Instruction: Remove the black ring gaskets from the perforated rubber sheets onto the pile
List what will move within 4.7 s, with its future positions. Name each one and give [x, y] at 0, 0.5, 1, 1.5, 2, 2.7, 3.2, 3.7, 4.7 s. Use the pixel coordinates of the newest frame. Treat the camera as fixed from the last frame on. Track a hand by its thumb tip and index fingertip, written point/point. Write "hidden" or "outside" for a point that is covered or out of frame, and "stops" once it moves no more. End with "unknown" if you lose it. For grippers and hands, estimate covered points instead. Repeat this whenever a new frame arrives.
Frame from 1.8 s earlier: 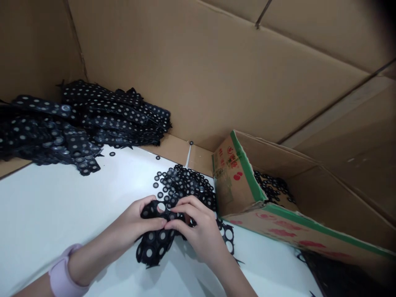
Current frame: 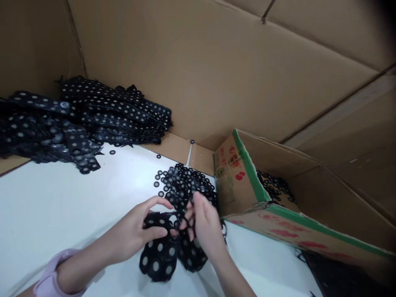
black perforated rubber sheet: [167, 243] [170, 230] [167, 238] [172, 241] [172, 231] [170, 226] [174, 233] [181, 239] [177, 236]
left hand: [173, 225]/[171, 209] [176, 223]/[170, 227] [174, 216]/[166, 239] [174, 224]/[166, 249] [176, 219]/[174, 222] [175, 227]/[177, 224] [171, 226]/[169, 239] [172, 226]/[171, 246] [174, 221]/[171, 226]
right hand: [196, 191]/[188, 209] [190, 197]/[183, 192] [165, 220]/[164, 210] [182, 199]/[182, 223] [192, 196]/[184, 193] [175, 210]/[174, 205] [172, 221]/[165, 214] [179, 211]/[170, 221] [178, 217]/[165, 205]

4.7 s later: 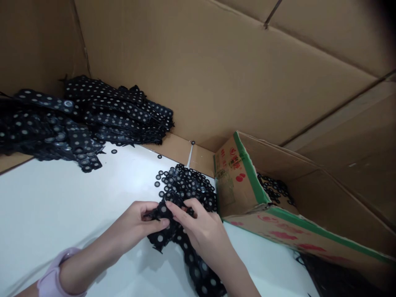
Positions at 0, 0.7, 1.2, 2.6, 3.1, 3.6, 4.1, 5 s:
black perforated rubber sheet: [178, 235] [180, 252] [183, 233] [179, 220] [157, 231] [111, 249] outside [136, 289]
left hand: [175, 221]/[172, 226] [180, 232]/[172, 245] [179, 235]/[172, 235] [170, 215]/[170, 221] [137, 217]/[140, 209] unknown
right hand: [179, 217]/[166, 204] [183, 209]/[181, 232] [205, 187]/[194, 186] [218, 181]/[205, 176] [183, 234]/[184, 233] [197, 279]/[197, 255] outside/[161, 258] [186, 233]/[183, 232]

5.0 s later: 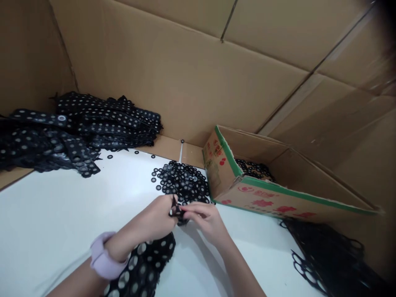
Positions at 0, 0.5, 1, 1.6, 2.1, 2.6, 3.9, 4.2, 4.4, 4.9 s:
black perforated rubber sheet: [145, 260] [175, 238] [153, 266] [140, 253] [129, 261] [129, 258] [132, 258] [131, 258] [129, 254] [128, 260]
left hand: [187, 218]/[186, 219] [210, 249]/[202, 236] unknown
right hand: [182, 210]/[180, 212] [208, 187]/[199, 184] [184, 283]/[168, 255] [160, 227]/[157, 223] [166, 223]/[156, 223] [196, 198]/[188, 197] [175, 211]/[166, 218] [189, 206]/[177, 194] [165, 227]/[160, 218] [173, 213]/[168, 224]

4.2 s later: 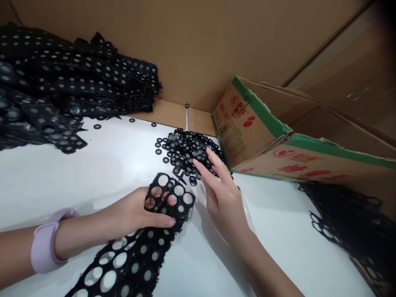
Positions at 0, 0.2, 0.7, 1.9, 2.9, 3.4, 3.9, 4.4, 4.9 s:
black perforated rubber sheet: [144, 246] [139, 245] [139, 250] [140, 251] [139, 247] [135, 249] [137, 249] [139, 243] [133, 246]
left hand: [178, 219]/[173, 206] [178, 217]/[172, 204] [177, 217]/[173, 195] [172, 223]/[169, 220] [171, 222]/[181, 219] [174, 218]/[177, 214] [174, 228]/[184, 228] [169, 239]/[180, 215] [172, 220]/[173, 216]
right hand: [209, 179]/[193, 166] [184, 208]/[175, 198] [188, 188]/[184, 202] [178, 200]/[173, 208] [202, 174]/[192, 166] [174, 206]/[168, 199] [182, 198]/[172, 215] [228, 178]/[201, 162] [173, 207]/[170, 201]

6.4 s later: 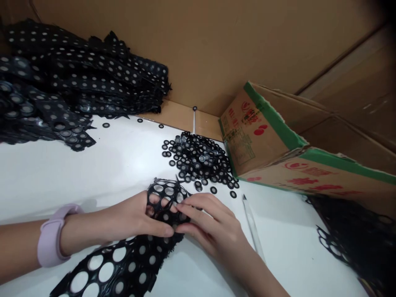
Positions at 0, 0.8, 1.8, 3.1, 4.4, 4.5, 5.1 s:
black perforated rubber sheet: [139, 250] [141, 247] [153, 255] [143, 246] [154, 248] [156, 248] [159, 249]
left hand: [179, 233]/[179, 221] [177, 226]/[181, 214] [170, 237]/[161, 240] [169, 230]/[176, 222] [175, 242]/[178, 229] [174, 236]/[175, 229] [167, 228]/[164, 237]
right hand: [181, 225]/[176, 211] [207, 200]/[194, 182] [172, 228]/[176, 219] [208, 188]/[211, 161] [178, 230]/[182, 209] [174, 233]/[179, 217] [185, 209]/[177, 219]

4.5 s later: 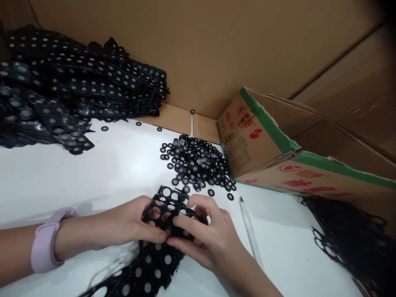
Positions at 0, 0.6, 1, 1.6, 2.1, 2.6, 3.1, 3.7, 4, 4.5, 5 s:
black perforated rubber sheet: [153, 252] [157, 253] [152, 245] [154, 235] [154, 234] [158, 234] [161, 236] [149, 236] [159, 231] [154, 236] [157, 232]
left hand: [172, 240]/[173, 233] [165, 232]/[162, 241] [166, 228]/[166, 219] [179, 243]/[182, 233] [177, 231]/[163, 237] [172, 238]/[169, 246] [180, 238]/[181, 239] [178, 224]/[168, 236] [180, 232]/[181, 232] [178, 220]/[179, 231] [173, 229]/[177, 250]
right hand: [172, 236]/[177, 220] [183, 212]/[175, 222] [182, 235]/[176, 220] [176, 227]/[177, 212] [181, 220]/[175, 212] [179, 216]/[175, 240] [209, 186]/[192, 187] [176, 226]/[173, 214] [199, 191]/[192, 217] [183, 218]/[176, 198] [185, 209]/[177, 224]

